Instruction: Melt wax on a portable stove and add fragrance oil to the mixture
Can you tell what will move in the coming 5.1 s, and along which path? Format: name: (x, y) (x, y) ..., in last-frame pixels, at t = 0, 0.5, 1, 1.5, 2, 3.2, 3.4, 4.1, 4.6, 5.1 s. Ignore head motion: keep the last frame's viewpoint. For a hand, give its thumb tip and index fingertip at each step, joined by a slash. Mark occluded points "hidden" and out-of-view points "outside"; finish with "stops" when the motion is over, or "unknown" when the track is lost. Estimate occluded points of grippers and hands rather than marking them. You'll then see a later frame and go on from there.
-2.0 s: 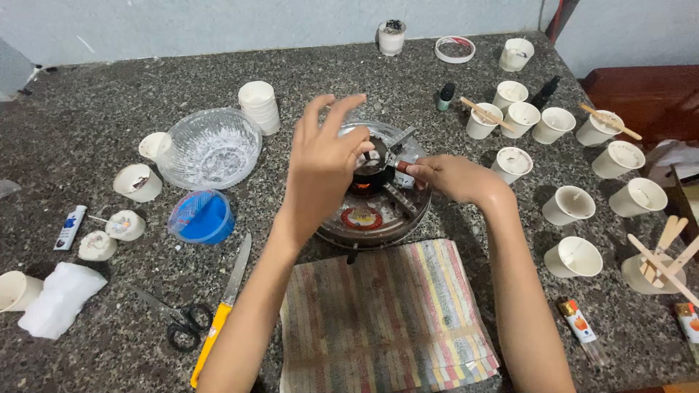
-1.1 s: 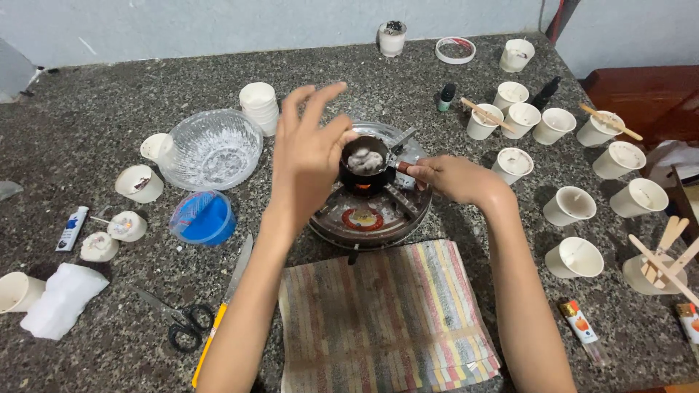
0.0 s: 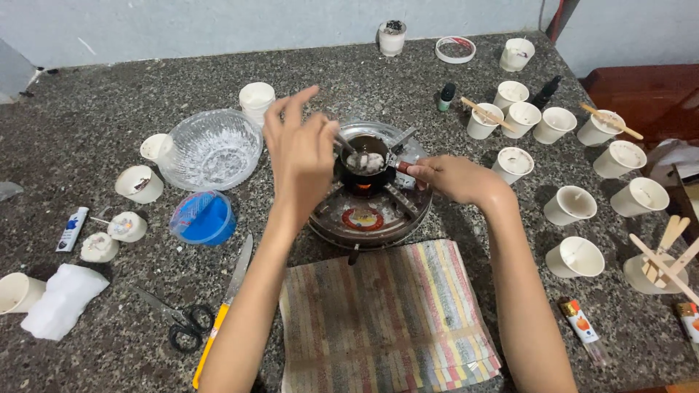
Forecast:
left hand: (331, 121)/(330, 142) (330, 127)/(328, 147) (325, 120)/(319, 138) (317, 121)/(318, 142) (322, 121)/(323, 138) (339, 126)/(329, 138) (353, 134)/(343, 150) (349, 133)/(337, 152) (353, 129)/(343, 144) (352, 130)/(342, 141)

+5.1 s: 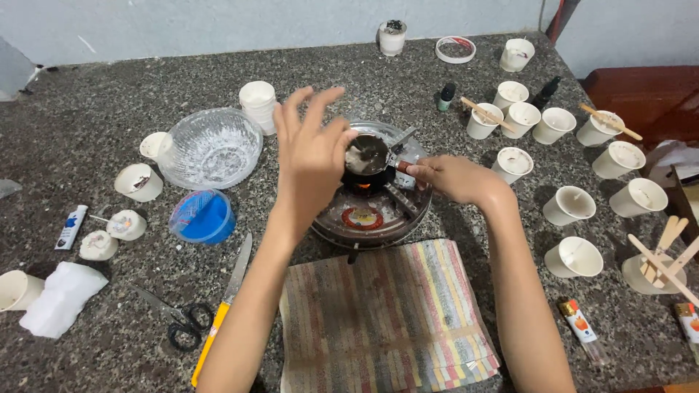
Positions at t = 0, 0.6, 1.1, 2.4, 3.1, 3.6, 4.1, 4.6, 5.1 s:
small metal spoon: (349, 152) (341, 148) (333, 136) (369, 153) (341, 143) (342, 142) (346, 147) (344, 142) (353, 151)
left hand: (356, 127)/(345, 138) (324, 128)/(326, 151) (315, 114)/(314, 136) (362, 128)/(359, 139) (331, 119)/(330, 138) (333, 122)/(331, 136) (336, 121)/(331, 134) (338, 118)/(333, 132) (351, 119)/(345, 134)
right hand: (408, 164)/(415, 189) (410, 166)/(417, 188) (408, 163)/(417, 186) (407, 165)/(414, 189) (410, 168)/(406, 170) (408, 168)/(410, 177) (409, 168)/(414, 182) (408, 163)/(417, 186) (410, 166)/(417, 190)

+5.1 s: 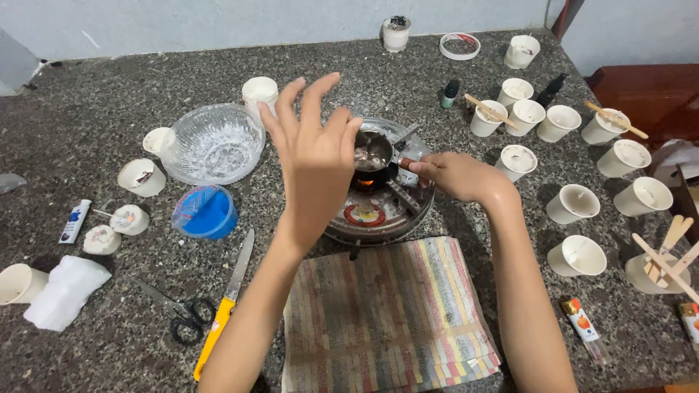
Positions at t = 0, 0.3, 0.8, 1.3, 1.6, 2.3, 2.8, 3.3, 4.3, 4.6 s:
left hand: (356, 116)/(349, 130) (358, 124)/(349, 136) (344, 116)/(335, 129) (352, 121)/(344, 144) (345, 118)/(335, 134) (347, 117)/(340, 140) (349, 117)/(337, 130) (355, 122)/(342, 134) (349, 125)/(343, 143) (357, 129)/(345, 142)

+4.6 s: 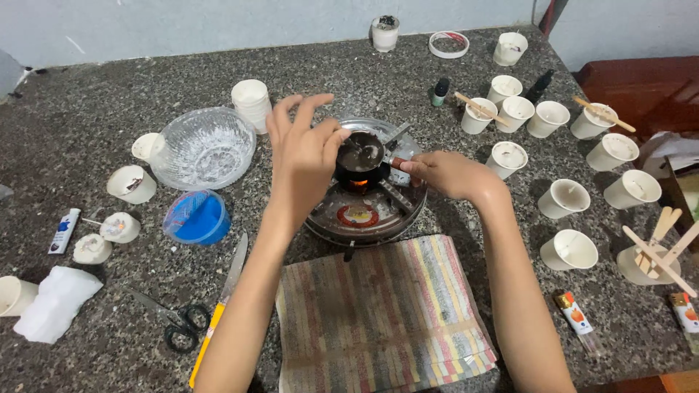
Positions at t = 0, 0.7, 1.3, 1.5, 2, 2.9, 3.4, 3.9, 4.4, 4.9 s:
small metal spoon: (344, 145) (346, 152) (342, 149) (356, 157) (351, 159) (337, 148) (337, 147) (338, 147) (347, 148) (344, 153)
left hand: (346, 130)/(335, 143) (349, 135)/(339, 152) (347, 135)/(333, 142) (359, 140)/(348, 153) (352, 141)/(341, 157) (339, 127)/(328, 142) (337, 126)/(328, 144) (337, 132)/(330, 146) (349, 133)/(339, 145) (348, 140)/(337, 150)

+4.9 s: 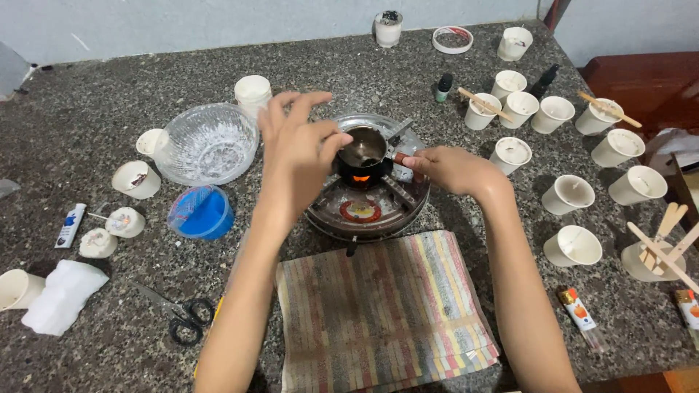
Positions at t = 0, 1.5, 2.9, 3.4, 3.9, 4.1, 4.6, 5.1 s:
small metal spoon: (346, 147) (338, 146) (353, 147) (350, 144) (338, 138) (345, 141) (336, 137) (349, 141)
left hand: (350, 135)/(340, 145) (337, 134)/(328, 142) (347, 135)/(336, 144) (352, 132)/(340, 137) (338, 119)/(325, 131) (350, 128)/(334, 136) (334, 119)/(323, 135) (355, 126)/(340, 139)

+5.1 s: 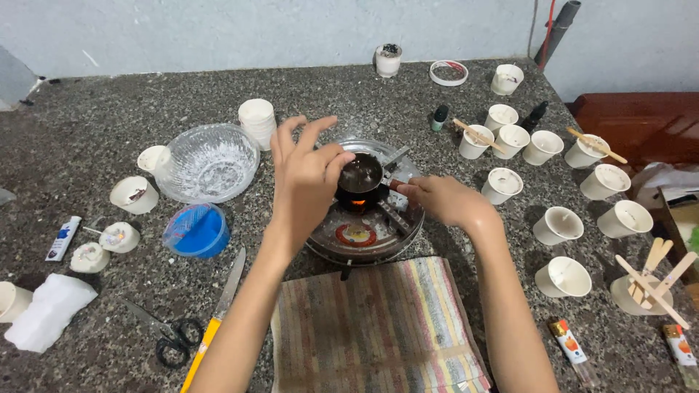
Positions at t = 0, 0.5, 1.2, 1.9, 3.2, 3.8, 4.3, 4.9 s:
small metal spoon: (346, 167) (332, 164) (338, 172) (341, 173) (334, 167) (353, 171) (339, 165) (351, 171)
left hand: (353, 153)/(338, 164) (331, 145)/(321, 160) (333, 153)/(328, 171) (335, 155)/(331, 174) (336, 150)/(323, 159) (350, 153)/(335, 162) (345, 153)/(329, 160) (351, 153)/(336, 168)
right hand: (397, 186)/(408, 209) (397, 187)/(414, 203) (401, 186)/(425, 192) (398, 181)/(412, 199) stops

